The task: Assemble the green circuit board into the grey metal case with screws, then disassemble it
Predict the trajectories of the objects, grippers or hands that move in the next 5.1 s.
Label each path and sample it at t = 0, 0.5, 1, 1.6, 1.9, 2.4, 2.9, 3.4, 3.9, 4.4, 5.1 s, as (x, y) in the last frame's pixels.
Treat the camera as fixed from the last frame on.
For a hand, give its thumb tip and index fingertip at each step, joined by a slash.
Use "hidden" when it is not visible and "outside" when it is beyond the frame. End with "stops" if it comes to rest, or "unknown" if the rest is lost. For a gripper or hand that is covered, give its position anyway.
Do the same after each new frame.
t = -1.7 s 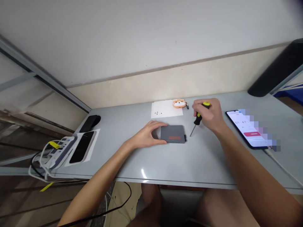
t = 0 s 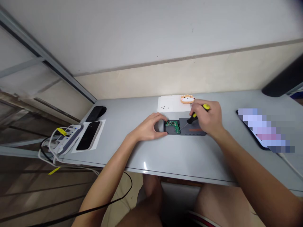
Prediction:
black and yellow screwdriver: (193, 117) (199, 115) (213, 109) (212, 109) (199, 112) (191, 116) (197, 114) (204, 114) (210, 112) (206, 111) (215, 102)
grey case cover with orange lettering: (191, 127) (198, 126) (208, 124) (209, 124) (209, 124) (209, 124) (209, 124) (209, 124) (210, 124) (207, 125) (201, 126)
grey metal case base tray: (171, 129) (175, 129) (181, 125) stops
green circuit board: (174, 125) (176, 126) (179, 126) (176, 119) (169, 124) (174, 146) (178, 143) stops
left hand: (166, 133)/(168, 124) (170, 127)/(173, 122) (168, 124)/(169, 124) (163, 114)/(165, 114) (156, 120)/(157, 121) (161, 139)/(163, 139) (166, 139)/(167, 136) (167, 137)/(167, 135) (165, 124)/(165, 124) (185, 135)/(183, 126) (178, 104)/(177, 107)
right hand: (195, 108)/(195, 117) (201, 104)/(200, 114) (213, 98)/(213, 108) (214, 97)/(215, 108) (201, 101)/(201, 112) (190, 103)/(190, 116) (196, 101)/(199, 113) (203, 101)/(208, 112) (209, 100)/(212, 108) (207, 98)/(207, 110) (223, 90)/(218, 99)

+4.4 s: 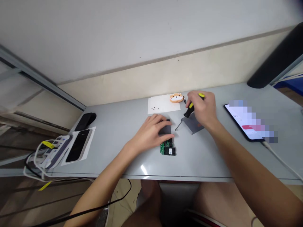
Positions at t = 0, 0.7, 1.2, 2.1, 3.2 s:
black and yellow screwdriver: (190, 110) (199, 100) (195, 102) (188, 87) (172, 107)
grey case cover with orange lettering: (194, 124) (191, 124) (191, 124) (191, 124) (178, 121)
grey metal case base tray: (165, 129) (165, 129) (165, 129) (150, 126) (157, 124)
left hand: (174, 136)/(172, 127) (167, 104)/(167, 107) (166, 109)/(168, 109) (148, 121)/(152, 119) (165, 128)/(163, 129)
right hand: (190, 97)/(191, 109) (205, 87)/(202, 96) (198, 94)/(196, 99) (193, 82)/(190, 88) (173, 122)/(165, 113)

